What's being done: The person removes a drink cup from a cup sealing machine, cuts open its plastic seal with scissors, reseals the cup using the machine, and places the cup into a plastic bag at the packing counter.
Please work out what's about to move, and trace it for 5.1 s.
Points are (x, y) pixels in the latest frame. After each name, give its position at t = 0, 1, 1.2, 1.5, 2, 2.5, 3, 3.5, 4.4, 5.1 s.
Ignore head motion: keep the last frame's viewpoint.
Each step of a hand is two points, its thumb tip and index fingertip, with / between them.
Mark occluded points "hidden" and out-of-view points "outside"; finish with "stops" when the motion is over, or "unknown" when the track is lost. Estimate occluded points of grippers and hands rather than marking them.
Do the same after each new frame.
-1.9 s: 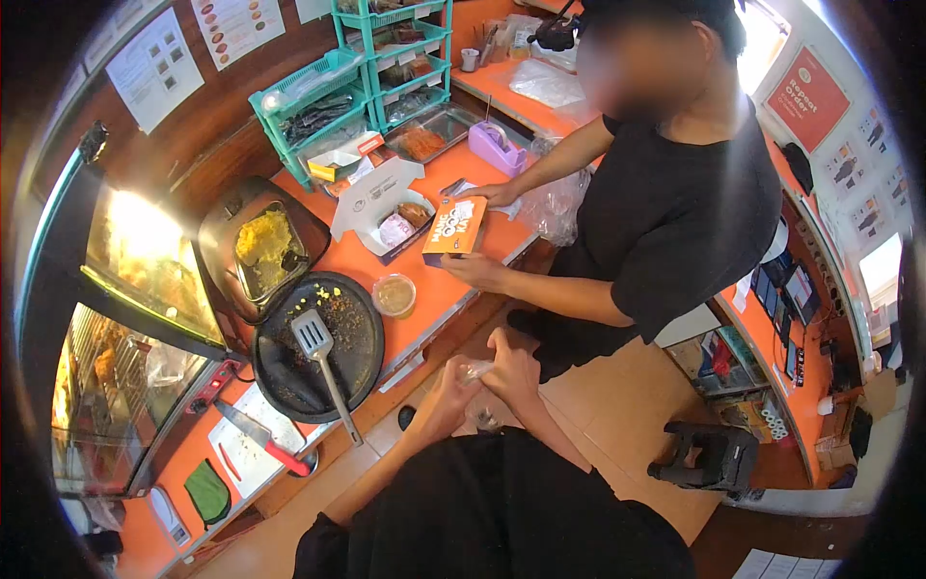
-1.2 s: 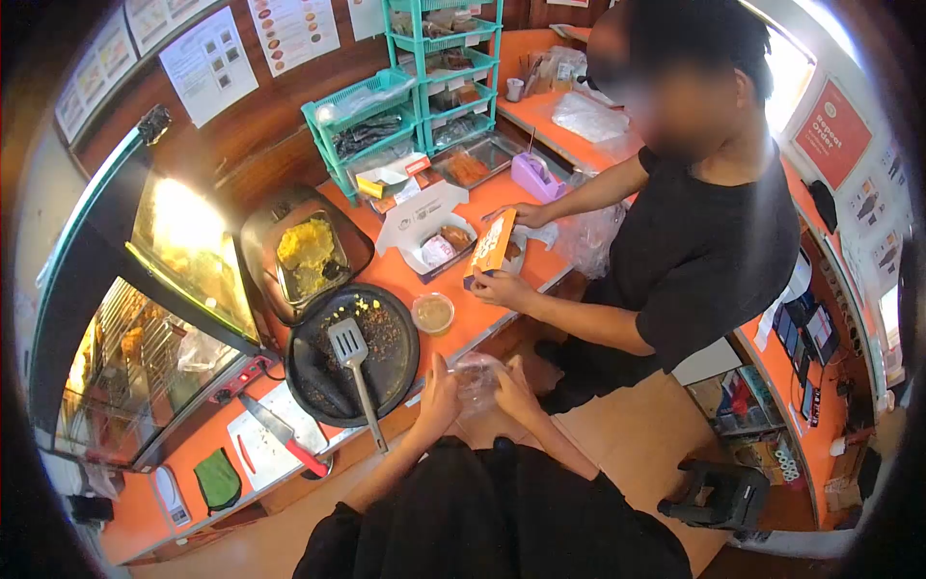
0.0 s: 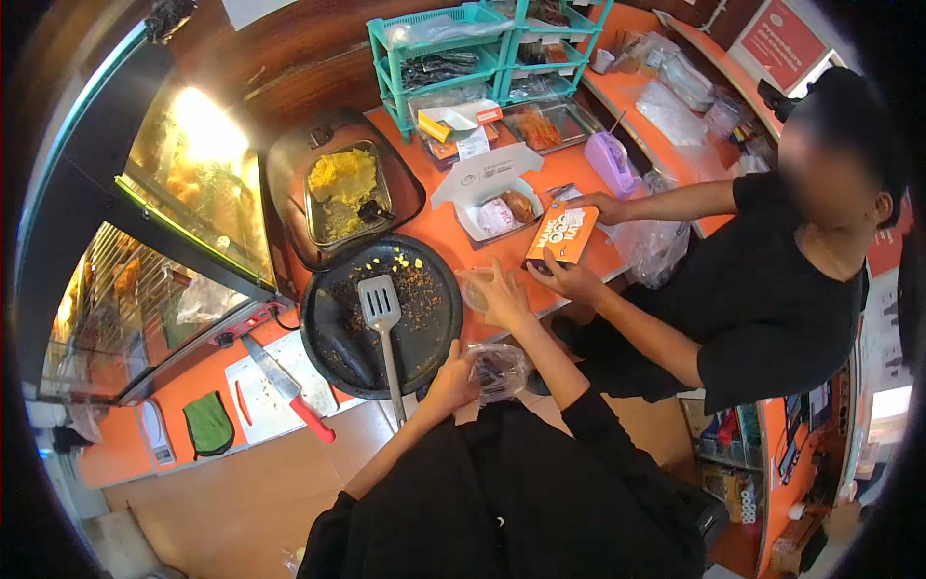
clear plastic cup of brown drink: (479, 291) (508, 298) (507, 299) (516, 299) (517, 299) (517, 299) (522, 295) stops
small clear plastic bag: (495, 372) (497, 300) (498, 300) (513, 302) (516, 302) (518, 301) (529, 294) (525, 297) (525, 290) (527, 290)
left hand: (473, 381)/(484, 352) (504, 317)/(510, 296) (505, 317)/(512, 296) (501, 317)/(506, 287) (486, 300)/(476, 271) (499, 289)/(500, 292) (510, 271)/(517, 271) (492, 294)/(495, 293) (527, 272)/(533, 268) (526, 288)/(518, 273)
right hand: (490, 310)/(467, 270) (512, 315)/(502, 269) (511, 319)/(503, 270) (523, 322)/(540, 272) (546, 299)/(551, 303) (547, 312)/(543, 307) (568, 290)/(565, 277) (568, 300)/(568, 293) (538, 285)/(538, 281) (533, 279)/(530, 273)

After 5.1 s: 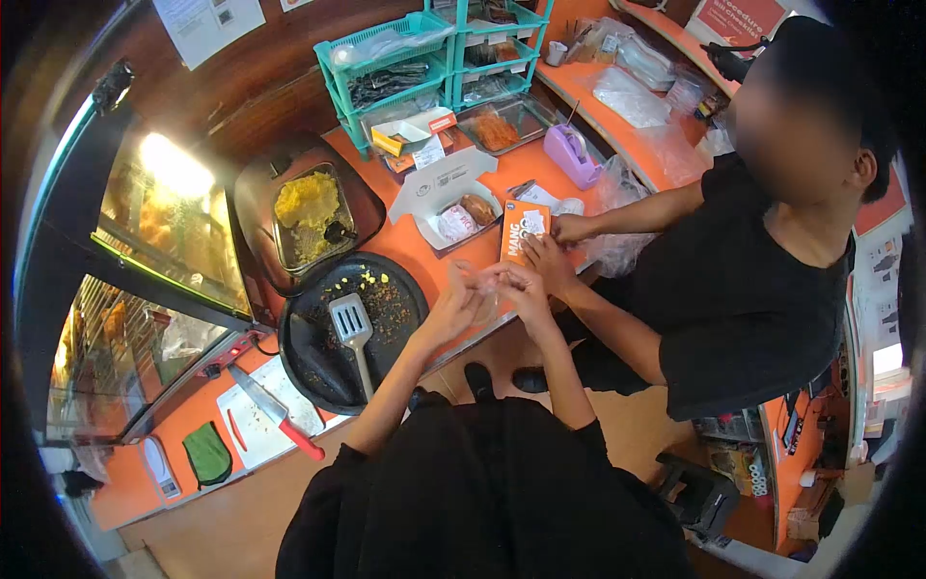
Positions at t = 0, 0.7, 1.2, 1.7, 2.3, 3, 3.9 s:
small clear plastic bag: (485, 294) (484, 302) (484, 306) (485, 312) (471, 309) stops
left hand: (484, 292)/(475, 278) (481, 304)/(471, 289) (473, 305)/(466, 286) (480, 307)/(479, 300) (453, 319)/(451, 317) (462, 306)/(454, 315) (431, 290)/(430, 312)
right hand: (489, 283)/(486, 277) (485, 301)/(485, 299) (491, 300)/(484, 306) (489, 301)/(484, 306) (490, 309)/(491, 298) (475, 303)/(478, 304) (508, 286)/(516, 305)

